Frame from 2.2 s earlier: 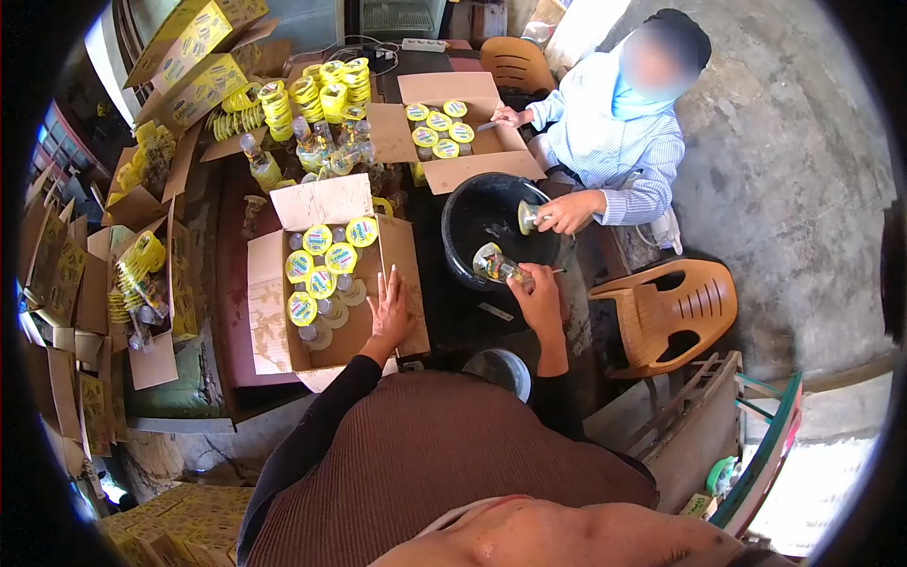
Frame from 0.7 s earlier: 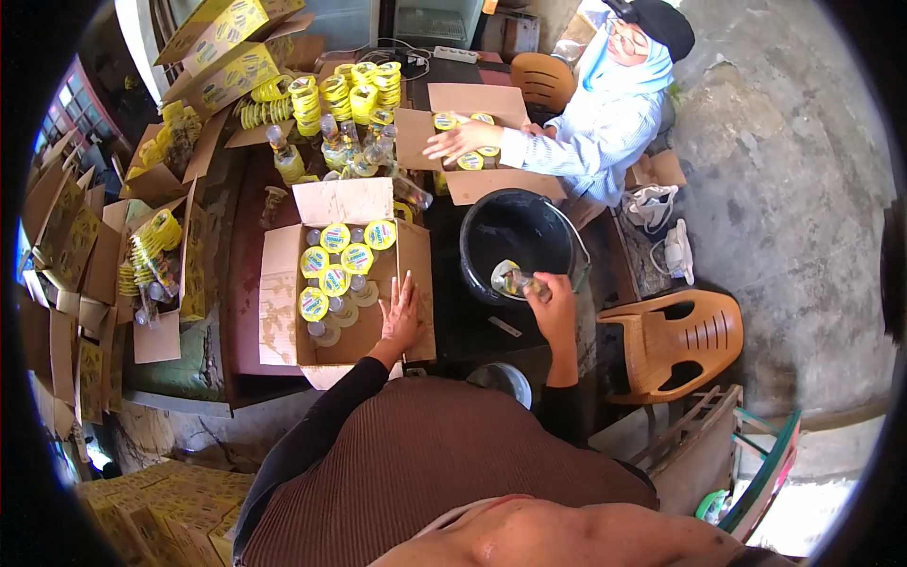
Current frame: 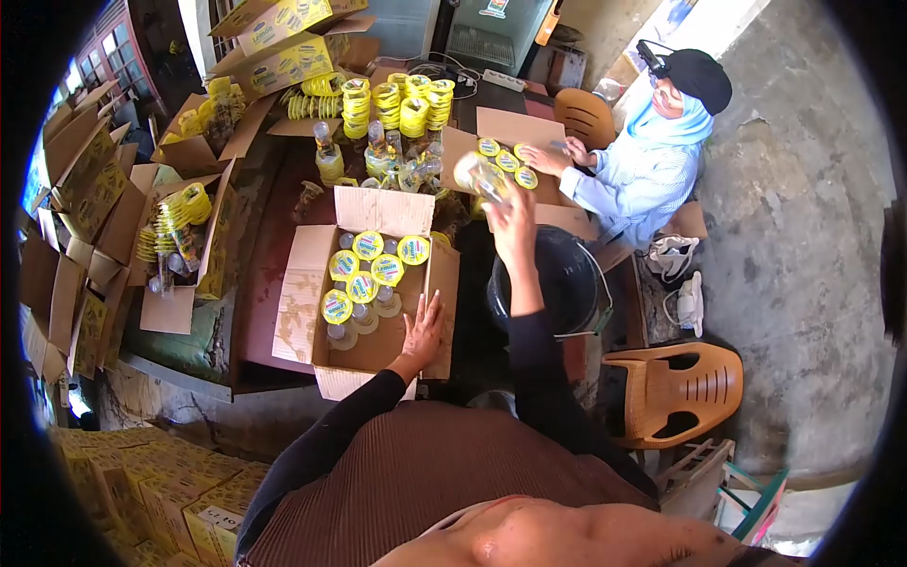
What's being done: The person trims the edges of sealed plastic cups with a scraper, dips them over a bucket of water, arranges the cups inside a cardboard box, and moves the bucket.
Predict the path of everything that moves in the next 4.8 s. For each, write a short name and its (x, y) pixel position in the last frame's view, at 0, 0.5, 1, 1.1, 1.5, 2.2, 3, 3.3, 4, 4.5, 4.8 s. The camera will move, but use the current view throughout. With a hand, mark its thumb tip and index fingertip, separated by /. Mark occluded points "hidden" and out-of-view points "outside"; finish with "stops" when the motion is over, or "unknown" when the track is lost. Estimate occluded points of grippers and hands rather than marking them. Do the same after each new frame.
clear plastic cup with yellow lid: (387, 299) (387, 299) (387, 299) (387, 299) (387, 299) (387, 299) hidden hidden (396, 326) (413, 315) (419, 318)
thin metal scraper blade: (522, 357) (522, 357) (522, 357) (522, 357) (522, 357) (516, 353) (505, 394) (512, 421) (506, 386) (442, 318) (424, 318)
left hand: (441, 338)/(443, 303) (445, 341)/(446, 303) (432, 334)/(434, 310) (421, 334)/(424, 313) (362, 325)/(365, 309) (340, 340)/(333, 320) (393, 306)/(397, 295) (399, 302)/(402, 287) (385, 324)/(393, 312) (406, 338)/(414, 298) (416, 342)/(425, 301)
right hand: (486, 203)/(507, 178) (469, 312)/(473, 296) (494, 388)/(501, 377) (499, 391)/(507, 381) (516, 372)/(519, 367) (522, 359)/(532, 354) (507, 396)/(512, 394) (510, 419)/(516, 418) (509, 384)/(515, 382) (466, 331)/(469, 323) (461, 333)/(460, 320)

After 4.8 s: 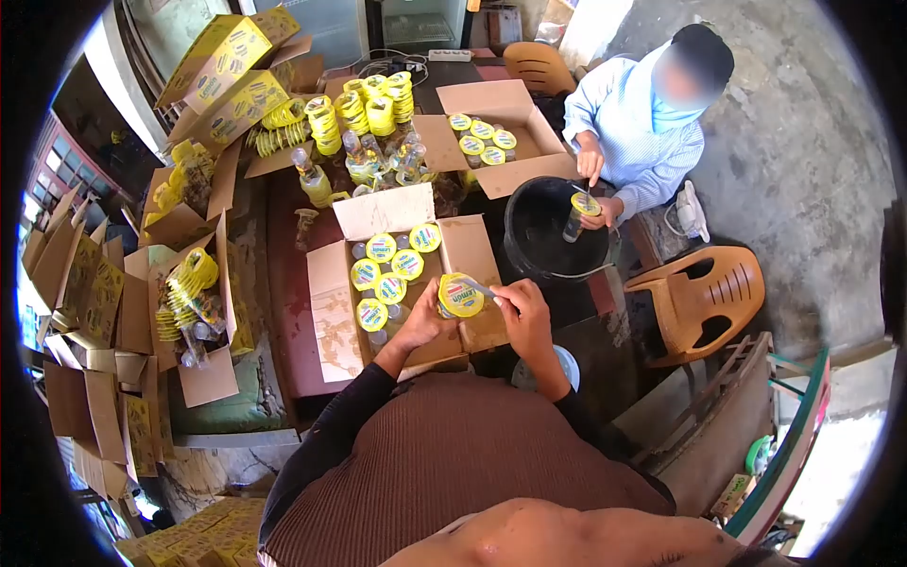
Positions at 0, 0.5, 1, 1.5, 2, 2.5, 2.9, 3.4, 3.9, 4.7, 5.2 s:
clear plastic cup with yellow lid: (458, 296) (471, 297) (466, 297) (489, 270) (551, 222) (553, 237) (551, 238) (550, 240) (551, 242) (545, 238) (545, 223)
thin metal scraper blade: (478, 288) (479, 295) (469, 294) (496, 266) (576, 219) (589, 229) (582, 231) (579, 236) (576, 235) (562, 282) (555, 302)
left hand: (462, 318)/(457, 279) (480, 320)/(476, 281) (477, 317)/(471, 279) (500, 291)/(497, 255) (563, 241)/(559, 209) (564, 255)/(563, 229) (558, 256)/(560, 230) (559, 258)/(560, 234) (559, 256)/(560, 233) (558, 254)/(558, 233) (558, 239)/(558, 221)
right hand: (501, 296)/(497, 285) (503, 309)/(490, 290) (501, 307)/(484, 292) (519, 281)/(504, 267) (592, 230)/(582, 220) (606, 232)/(597, 227) (593, 234)/(583, 231) (587, 235)/(578, 230) (583, 236)/(575, 231) (608, 303)/(607, 296) (564, 297)/(569, 293)

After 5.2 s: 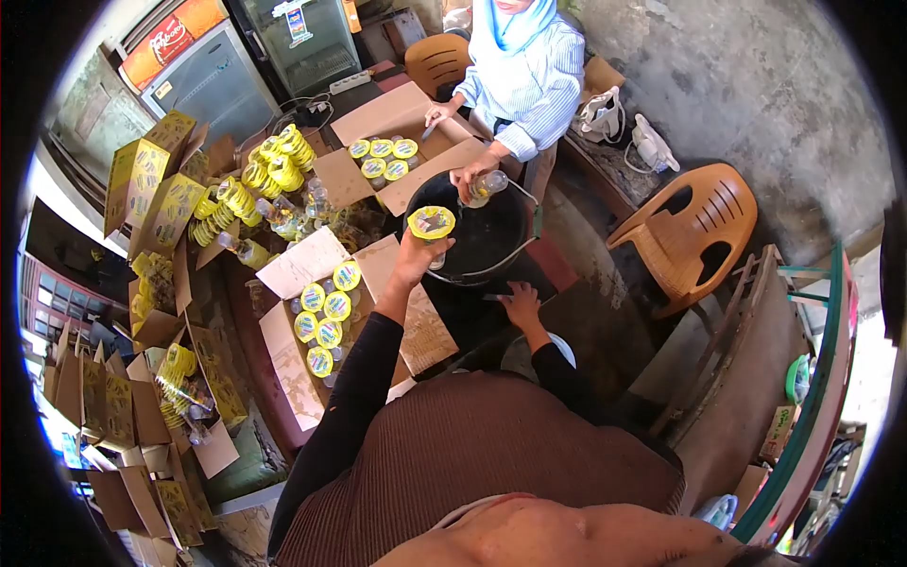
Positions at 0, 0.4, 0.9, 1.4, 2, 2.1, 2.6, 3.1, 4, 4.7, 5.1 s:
clear plastic cup with yellow lid: (432, 228) (428, 235) (446, 248) (447, 245) (450, 248) (449, 246) (440, 234) (442, 248) (468, 258) (469, 260) (473, 234)
left hand: (448, 240)/(445, 221) (445, 246)/(434, 224) (458, 266)/(442, 240) (464, 254)/(444, 243) (459, 264)/(447, 234) (452, 261)/(443, 234) (437, 239)/(430, 221) (436, 257)/(434, 237) (422, 234)/(397, 216) stops
right hand: (506, 289)/(511, 282) (476, 267)/(471, 269) (459, 234)/(454, 232) (459, 226)/(448, 232) (462, 232)/(463, 230) (464, 231)/(464, 232) (476, 234)/(474, 225) (479, 255)/(475, 243) (476, 254)/(480, 232) (481, 266)/(482, 242) (490, 249)/(497, 226)

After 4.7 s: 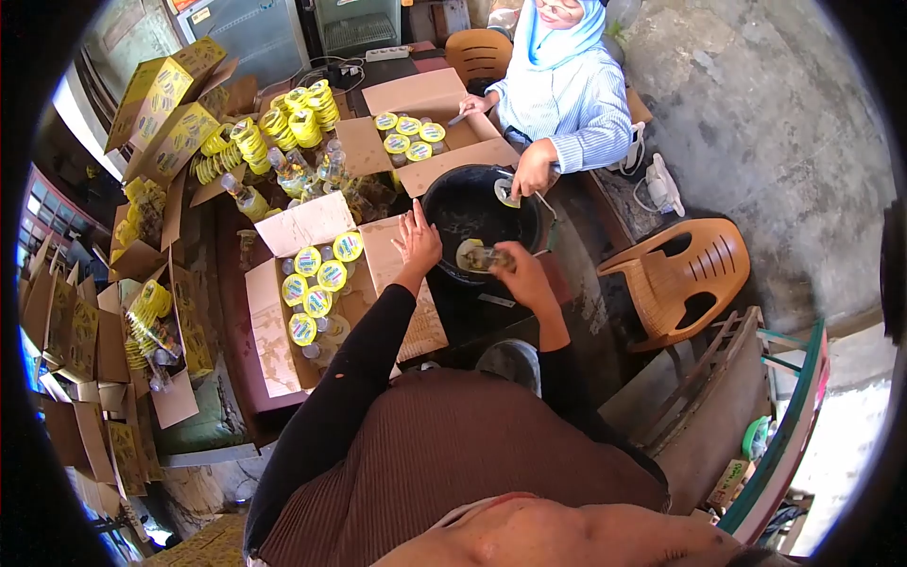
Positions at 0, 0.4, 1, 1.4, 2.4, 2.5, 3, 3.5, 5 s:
clear plastic cup with yellow lid: (483, 258) (497, 235) (492, 255) (488, 258) (470, 246) (481, 229) (337, 277) (250, 261) (250, 261)
left hand: (433, 224)/(415, 197) (433, 224)/(414, 196) (432, 224)/(414, 196) (435, 223)/(416, 195) (298, 334)/(273, 323) (298, 333)/(274, 322) (298, 333)/(279, 322) (300, 334)/(279, 322) (321, 322)/(328, 308)
right hand: (494, 267)/(498, 243) (508, 252)/(520, 232) (505, 267)/(512, 245) (500, 278)/(506, 256) (475, 257)/(485, 238) (477, 250)/(490, 233) (324, 294)/(326, 271) (251, 287)/(258, 265) (498, 304)/(501, 298)

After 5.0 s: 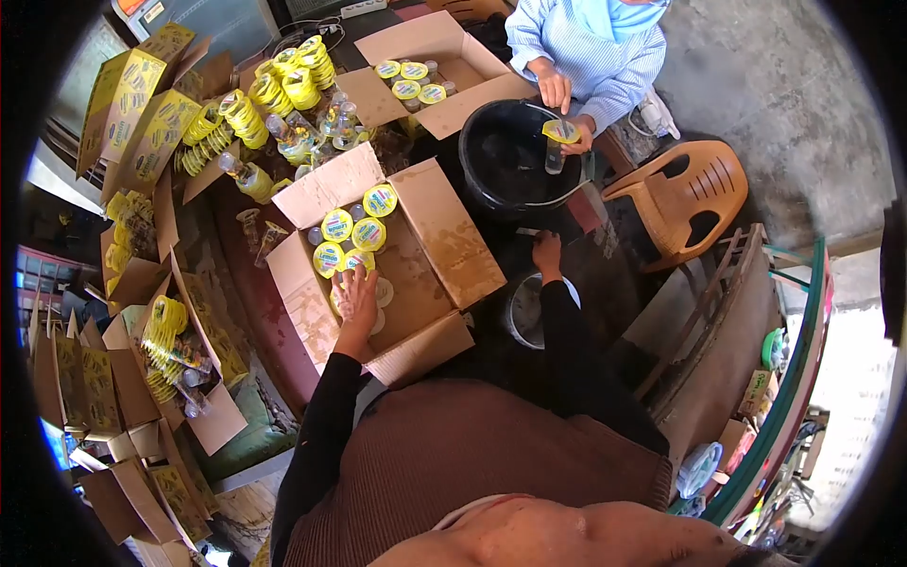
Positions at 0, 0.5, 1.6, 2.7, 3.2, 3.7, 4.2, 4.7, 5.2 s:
clear plastic cup with yellow lid: (380, 291) hidden (409, 290) (438, 231) (479, 189) (515, 160) (512, 170) stops
thin metal scraper blade: (527, 231) (528, 233) (519, 249) (460, 229) (500, 188) (536, 158) (532, 171) (537, 166) (529, 171)
left hand: (368, 287)/(374, 270) (376, 289)/(383, 275) (400, 299)/(398, 287) (455, 240)/(438, 211) (491, 203)/(470, 166) (530, 173)/(509, 140) (522, 177)/(505, 150) (524, 185)/(514, 153) (523, 186)/(512, 152)
right hand: (536, 236)/(538, 230) (547, 230)/(550, 219) (531, 258)/(533, 252) (486, 242)/(470, 223) (523, 207)/(509, 183) (550, 172)/(541, 153) (549, 181)/(535, 170) (562, 171)/(547, 163) (544, 173)/(529, 166)

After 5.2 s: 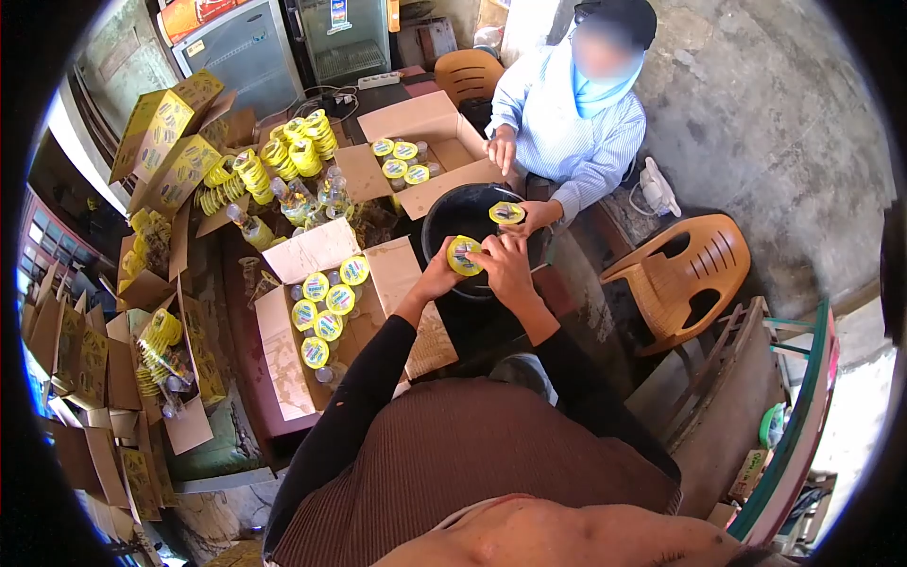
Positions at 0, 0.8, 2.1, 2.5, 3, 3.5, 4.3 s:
clear plastic cup with yellow lid: (463, 257) (461, 255) (474, 231) (475, 232) (470, 234) (467, 226) (482, 249)
thin metal scraper blade: (469, 255) (526, 268) hidden hidden hidden hidden (507, 313)
left hand: (473, 269)/(465, 236) (473, 267)/(462, 238) (483, 243)/(472, 214) (480, 243)/(476, 211) (474, 242)/(481, 214) (480, 223)/(456, 200) (464, 226)/(475, 234)
right hand: (484, 257)/(471, 250) (542, 273)/(530, 265) (497, 236)/(490, 235) (492, 230)/(485, 227) (492, 230)/(486, 228) (488, 229)/(482, 230) (486, 253)/(493, 233)

